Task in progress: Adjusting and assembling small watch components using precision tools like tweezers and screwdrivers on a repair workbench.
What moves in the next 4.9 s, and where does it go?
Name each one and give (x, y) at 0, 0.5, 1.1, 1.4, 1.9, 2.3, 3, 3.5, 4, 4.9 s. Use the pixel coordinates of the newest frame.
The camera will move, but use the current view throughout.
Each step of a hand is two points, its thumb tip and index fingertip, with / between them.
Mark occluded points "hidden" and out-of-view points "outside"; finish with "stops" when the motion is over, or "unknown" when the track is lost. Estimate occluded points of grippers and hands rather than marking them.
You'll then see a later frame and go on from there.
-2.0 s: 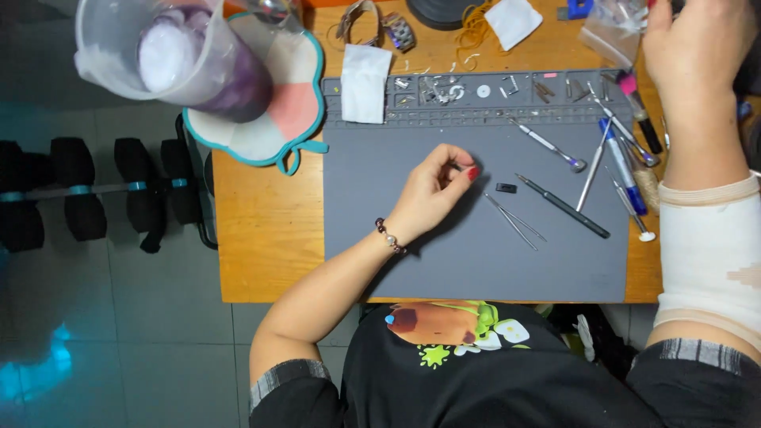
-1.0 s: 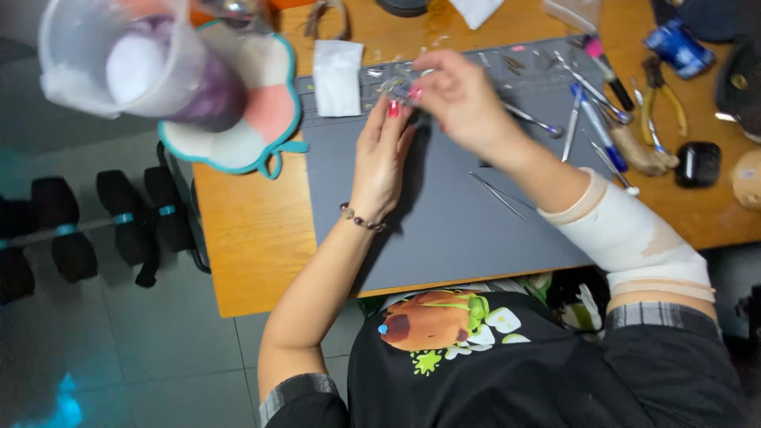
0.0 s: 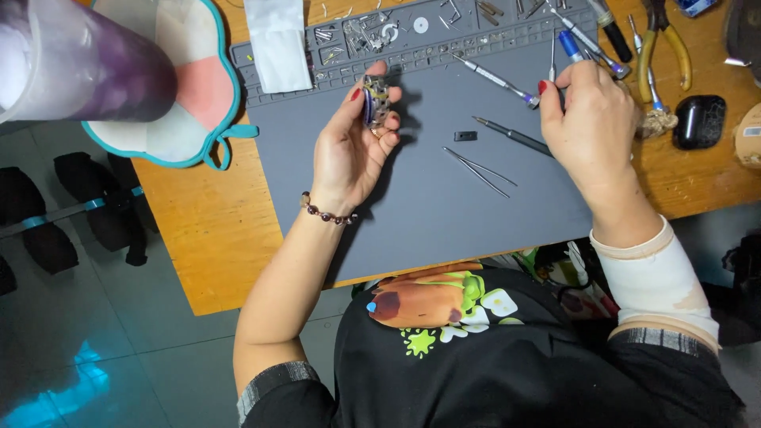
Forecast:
square watch case: (370, 105) (389, 109) (376, 101) (381, 97) (384, 97) (387, 98) (384, 107) stops
metal link watch band: (378, 101) (398, 104) (376, 98) (383, 92) (387, 93) (390, 94) (385, 104) stops
yellow rubber band: (377, 93) (399, 94) (389, 91) (393, 88) (397, 91) (402, 95) (399, 97) (392, 96) (397, 97) (399, 96)
slim silver pin tool: (553, 62) (543, 18) (425, 91) (420, 87) (422, 88) (422, 90) (442, 64) (429, 90) stops
left hand: (362, 98)/(380, 68) (389, 109)/(405, 81) (393, 111)/(378, 72) (392, 107)/(390, 77) (396, 108)/(394, 78) (399, 111)/(397, 78) (397, 117)/(396, 87) (400, 113)/(384, 81) stops
right hand: (551, 86)/(563, 87) (556, 45)/(559, 44) (457, 90)/(441, 87) (455, 87)/(441, 86) (456, 89)/(440, 88) (453, 94)/(439, 99) (477, 74)/(470, 64) (451, 91)/(442, 92) (446, 99)/(437, 100) (455, 91)/(441, 92)

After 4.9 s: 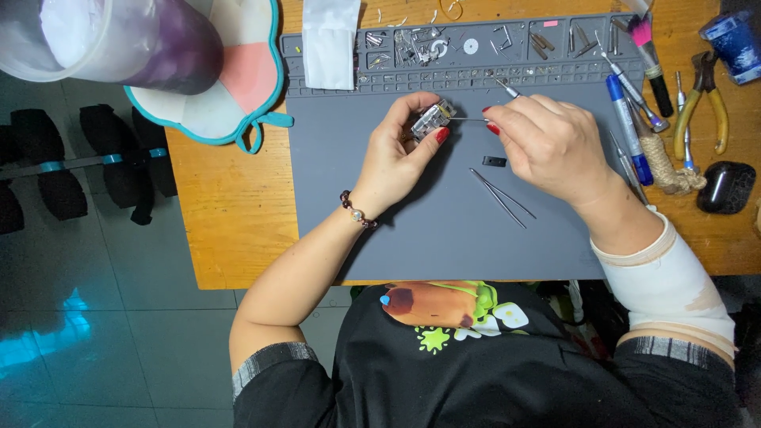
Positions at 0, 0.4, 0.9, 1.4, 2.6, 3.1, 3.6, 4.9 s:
square watch case: (432, 122) (430, 122) (435, 128) (416, 111) (462, 157) (429, 114) (423, 113) (435, 133)
metal link watch band: (432, 119) (430, 118) (440, 122) (418, 106) (462, 153) (429, 109) (422, 108) (439, 125)
yellow rubber band: (445, 112) (443, 111) (450, 112) (443, 104) (487, 106) (472, 114) (480, 86) (454, 100)
slim silver pin tool: (482, 119) (480, 116) (488, 107) (489, 111) (526, 88) (529, 124) (559, 84) (509, 137)
left hand: (442, 130)/(434, 99) (441, 129)/(431, 99) (448, 141)/(438, 102) (426, 117)/(423, 84) (462, 169)/(477, 137) (435, 127)/(435, 90) (428, 123)/(427, 81) (422, 130)/(448, 111)
right hand: (502, 117)/(488, 115) (501, 115)/(489, 111) (508, 106)/(499, 102) (510, 112)/(501, 112) (541, 92)/(538, 84) (545, 130)/(541, 114) (569, 88)/(558, 81) (522, 135)/(513, 126)

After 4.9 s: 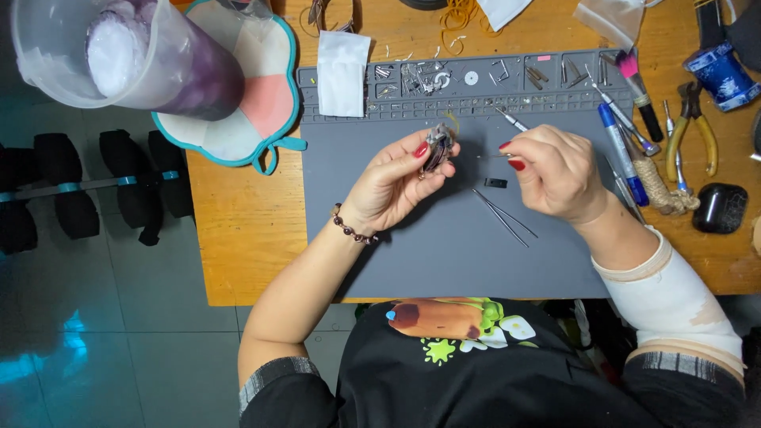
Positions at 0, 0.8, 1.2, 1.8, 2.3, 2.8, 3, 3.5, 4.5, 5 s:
square watch case: (435, 153) (450, 156) (436, 148) (448, 159) (468, 161) (512, 147) (502, 156) (464, 162) (469, 162) (469, 156)
metal link watch band: (439, 146) (460, 154) (447, 146) (453, 164) (455, 188) (471, 168) (475, 155) (437, 139) (453, 181) (462, 177)
slim silver pin tool: (502, 156) (605, 67) (664, 43) (655, 98) stops
left hand: (423, 150)/(447, 134) (442, 153)/(459, 146) (426, 135)/(462, 135) (440, 149)/(476, 149) (458, 166)/(478, 184) (459, 178)/(482, 184) (461, 178)/(470, 183) (431, 155)/(447, 145) (444, 171)/(465, 164) (457, 186)/(469, 146)
right hand: (515, 155)/(507, 147) (625, 62)/(623, 60) (675, 69)/(674, 46) (467, 173)/(476, 134) (477, 163)/(466, 143) (514, 122)/(496, 124) (491, 158)/(474, 133) (469, 179)/(450, 139) (471, 179)/(466, 151) (474, 185)/(470, 169)

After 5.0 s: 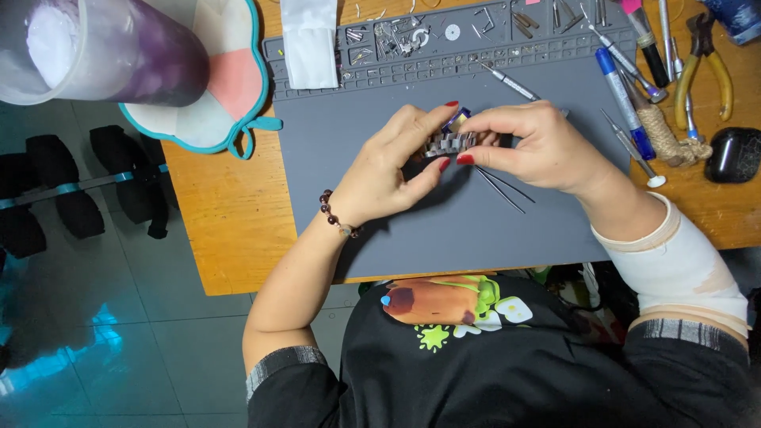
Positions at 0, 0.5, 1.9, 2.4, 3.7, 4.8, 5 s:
square watch case: (458, 120) (460, 125) (465, 121) (424, 109) (435, 118) stops
metal link watch band: (452, 144) (430, 136) (359, 139) stops
yellow-handled end nippers: (703, 69) (703, 69) (703, 69) (703, 69) (717, 33) (481, 115) (483, 121)
left hand: (448, 155)/(457, 109) (444, 141)/(441, 120) (462, 149)/(461, 108) (422, 114)/(424, 103) (433, 130)/(439, 93) (431, 133)/(433, 98) (432, 135)/(437, 102)
right hand: (467, 152)/(462, 135) (484, 100)/(482, 103) (477, 125)/(476, 129) outside outside/(724, 92) (468, 124)/(505, 138) (470, 132)/(504, 142)

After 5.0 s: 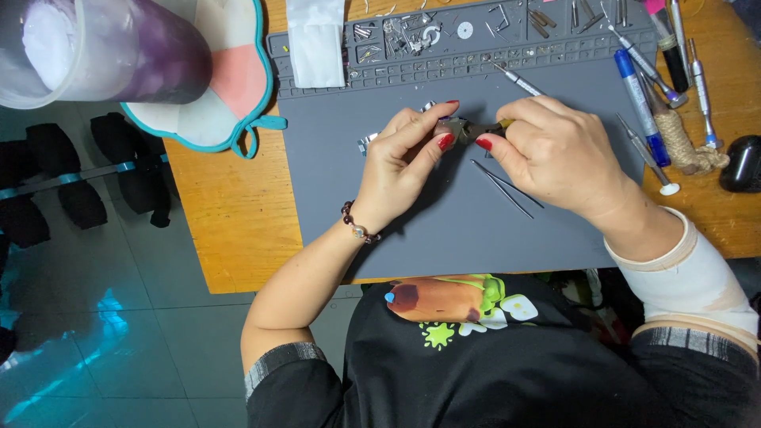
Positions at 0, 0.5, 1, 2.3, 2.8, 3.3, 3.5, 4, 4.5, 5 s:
square watch case: (446, 126) (361, 80) (410, 99) (430, 108) (429, 109) (421, 107) (430, 108) (436, 120) (447, 130) (435, 125)
yellow-handled end nippers: (499, 125) (519, 116) (531, 87) outside outside (742, 80) (760, 70) stops
silver screwdriver with white cap: (646, 157) (646, 157) (646, 157) (646, 157) (646, 157) (646, 157) (646, 157) (660, 157) (632, 73) hidden
left hand: (445, 139)/(452, 105) (367, 95)/(363, 72) (406, 107)/(412, 72) (428, 122)/(429, 82) (425, 117)/(423, 99) (419, 114)/(415, 99) (426, 114)/(417, 100) (438, 121)/(435, 111) (454, 133)/(457, 120) (440, 126)/(445, 112)
right hand: (485, 135)/(520, 146) (510, 120)/(530, 137) (504, 101)/(547, 112) outside (758, 41)/outside outside (723, 123)/(720, 125) (671, 168)/(678, 176) (656, 69)/(666, 56) (515, 99)/(506, 67)

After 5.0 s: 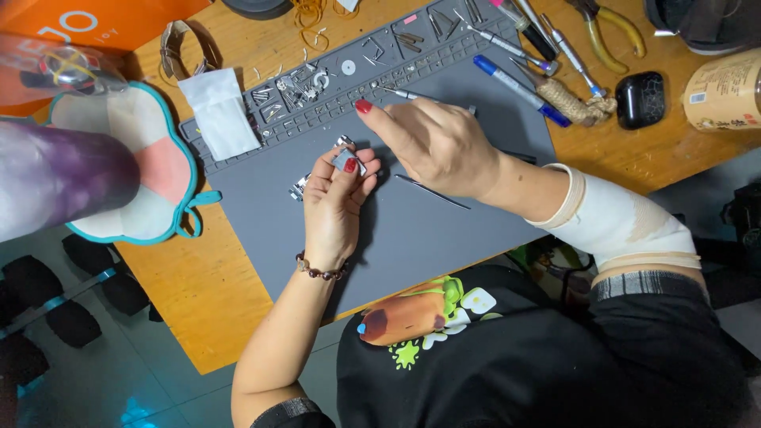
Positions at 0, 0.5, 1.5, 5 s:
square watch case: (348, 163) (430, 223) (441, 225) outside
left hand: (352, 164)/(355, 149) (437, 228)/(447, 209) (439, 234)/(456, 214) outside
right hand: (387, 131)/(363, 110) (393, 133)/(374, 103) (696, 17)/(705, 27) unknown

